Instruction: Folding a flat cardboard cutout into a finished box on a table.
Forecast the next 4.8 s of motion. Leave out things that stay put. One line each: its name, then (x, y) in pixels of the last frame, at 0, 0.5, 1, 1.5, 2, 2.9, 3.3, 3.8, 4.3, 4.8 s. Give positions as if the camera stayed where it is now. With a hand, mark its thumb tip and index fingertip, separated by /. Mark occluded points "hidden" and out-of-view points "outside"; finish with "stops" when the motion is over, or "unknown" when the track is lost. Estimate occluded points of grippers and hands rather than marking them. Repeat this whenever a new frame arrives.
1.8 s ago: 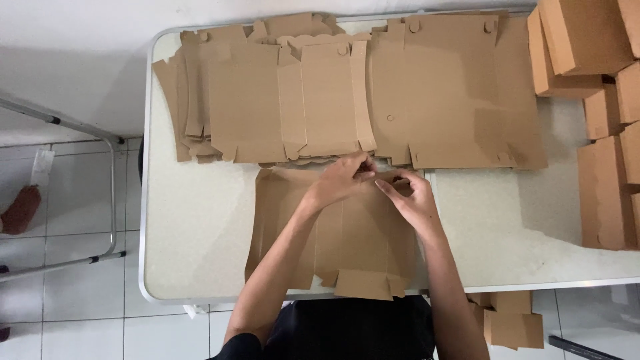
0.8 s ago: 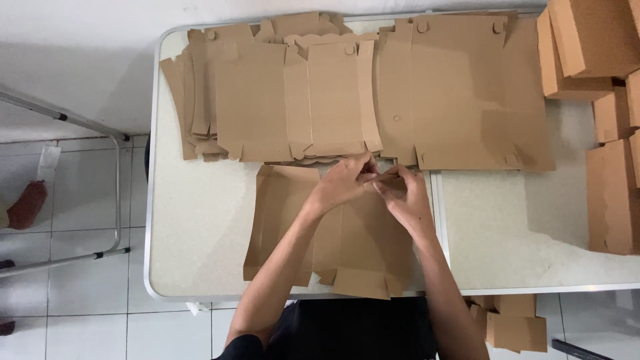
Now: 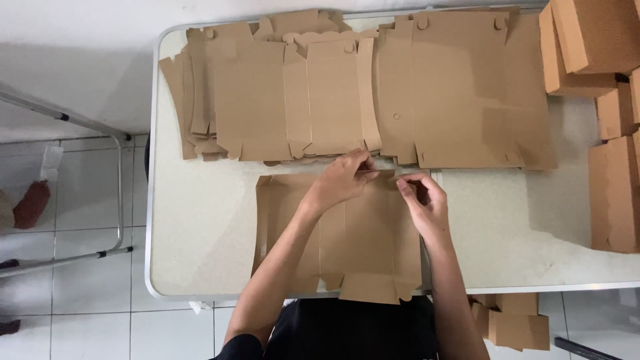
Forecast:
partly folded brown cardboard box blank: (338, 234) (339, 233) (339, 233) (336, 231) (340, 231) (338, 229) (325, 218) (326, 209) (394, 235) (428, 219)
left hand: (376, 177)/(371, 171) (375, 171)/(371, 172) (373, 169)/(370, 171) (370, 168)/(370, 168) (377, 177)/(377, 174) (370, 180)/(382, 173) (351, 166)/(366, 151) (323, 149)/(334, 127) (344, 191)/(338, 176) (358, 177)/(359, 156)
right hand: (397, 181)/(398, 180) (381, 189)/(384, 186) (378, 182)/(383, 186) (379, 175)/(390, 176) (383, 181)/(386, 176) (385, 182)/(384, 171) (395, 201)/(390, 188) (400, 216)/(406, 197) (427, 186)/(429, 161) (397, 164)/(380, 152)

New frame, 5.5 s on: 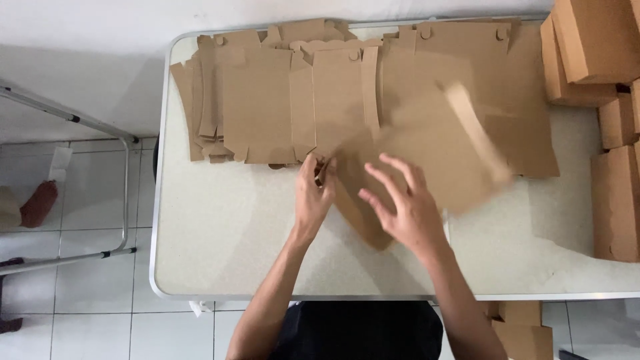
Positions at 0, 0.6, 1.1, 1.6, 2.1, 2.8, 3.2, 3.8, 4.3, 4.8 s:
partly folded brown cardboard box blank: (420, 165) (387, 114) (384, 120) (357, 161) (350, 177) (318, 217) (316, 222) (309, 227) (327, 228) (329, 228)
left hand: (333, 166)/(331, 167) (345, 183)/(341, 164) (372, 189)/(379, 192) (398, 210)/(400, 215) (401, 209)/(399, 208) (404, 199)/(389, 195) (396, 197)/(389, 190) (382, 200)/(379, 197) (391, 201)/(390, 192) (378, 189)/(387, 182)
right hand: (363, 195)/(364, 167) (377, 206)/(373, 192) (403, 195)/(401, 187) (421, 204)/(416, 201) (414, 204)/(424, 196) (392, 214)/(399, 177) (390, 217)/(412, 179) (389, 211)/(391, 196) (408, 201)/(404, 202) (403, 204)/(405, 193)

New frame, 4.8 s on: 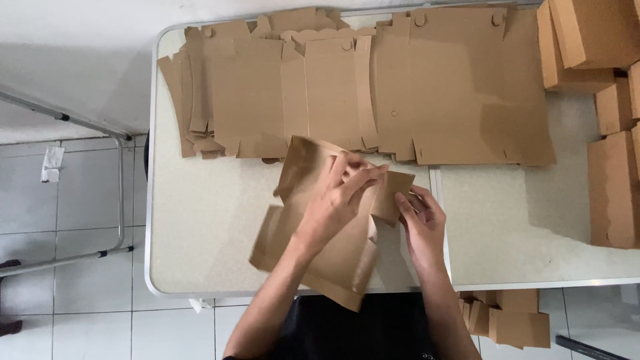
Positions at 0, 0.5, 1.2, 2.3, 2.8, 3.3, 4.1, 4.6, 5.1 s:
partly folded brown cardboard box blank: (325, 222) (353, 246) (344, 237) (380, 241) (382, 246) (386, 237) (399, 166) (393, 138) (400, 132)
left hand: (374, 181)/(383, 174) (382, 185)/(372, 181) (344, 154)/(354, 157) (332, 177)/(342, 182) (333, 179)/(344, 184) (336, 177)/(337, 174) (316, 172)/(304, 159) (317, 180)/(327, 168) (341, 192)/(350, 179)
right hand: (400, 196)/(402, 185) (393, 197)/(396, 185) (378, 212)/(377, 199) (380, 201)/(366, 192) (372, 203)/(361, 192) (383, 188)/(378, 175) (339, 233)/(339, 198) (389, 219)/(373, 204) (367, 223)/(361, 209)

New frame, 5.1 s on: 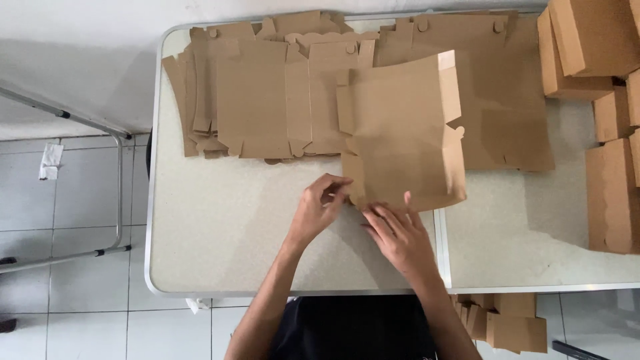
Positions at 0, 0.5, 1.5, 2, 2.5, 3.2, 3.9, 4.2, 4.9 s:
partly folded brown cardboard box blank: (402, 135) (402, 131) (407, 133) (403, 133) (403, 131) (387, 147) (376, 165) (369, 167) (360, 167)
left hand: (343, 194)/(352, 181) (355, 203)/(349, 169) (367, 200)/(362, 190) (366, 195)/(366, 195) (370, 189)/(371, 204) (385, 196)/(383, 199) (400, 213)/(402, 210) (400, 209)/(404, 205) (388, 193)/(394, 189)
right hand: (368, 225)/(362, 211) (377, 207)/(371, 195) (388, 203)/(389, 195) (381, 209)/(380, 201) (385, 208)/(383, 197) (416, 208)/(408, 195) (414, 215)/(418, 210) (419, 207)/(423, 206) (405, 203)/(438, 165)

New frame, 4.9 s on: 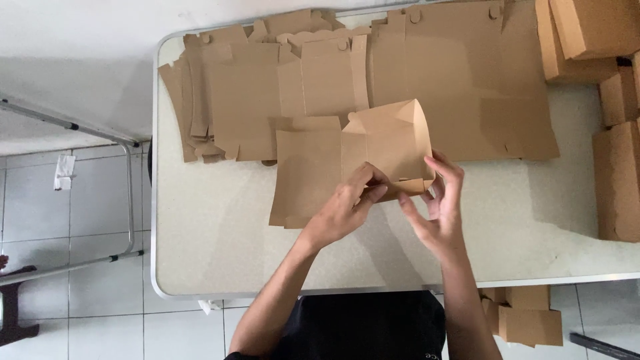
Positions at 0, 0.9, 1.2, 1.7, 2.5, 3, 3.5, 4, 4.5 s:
partly folded brown cardboard box blank: (352, 164) (333, 168) (334, 169) (335, 168) (332, 170) (333, 171) (334, 168) (331, 155) (340, 129)
left hand: (381, 190)/(388, 185) (366, 191)/(378, 191) (368, 193)/(382, 189) (371, 199)/(386, 194) (373, 195)/(382, 194) (375, 192)/(382, 192) (376, 191)/(383, 190) (370, 189)/(377, 191) (349, 183)/(347, 169)
right hand: (399, 198)/(430, 159) (390, 193)/(399, 181) (391, 192)/(394, 189) (381, 201)/(390, 193) (394, 194)/(395, 190) (389, 195)/(394, 192) (389, 195)/(395, 190) (394, 194)/(401, 188) (377, 205)/(381, 204)

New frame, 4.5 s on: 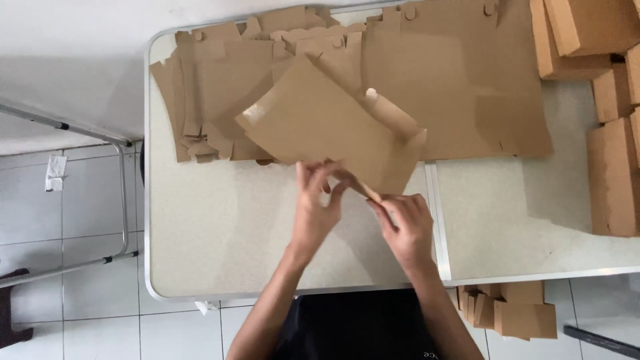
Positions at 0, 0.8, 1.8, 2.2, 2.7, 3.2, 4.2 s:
partly folded brown cardboard box blank: (335, 128) (348, 121) (368, 109) (364, 102) (361, 112) (355, 99) (364, 85)
left hand: (344, 182)/(343, 168) (344, 189)/(347, 191) (355, 188)/(361, 193) (356, 188)/(363, 193) (354, 191)/(361, 195) (361, 191)/(364, 191) (367, 189)/(370, 188)
right hand: (373, 204)/(377, 203) (370, 206)/(365, 198) (385, 201)/(367, 199) (393, 197)/(375, 194) (396, 200)/(382, 199) (391, 194)/(386, 201) (402, 185)/(385, 182)

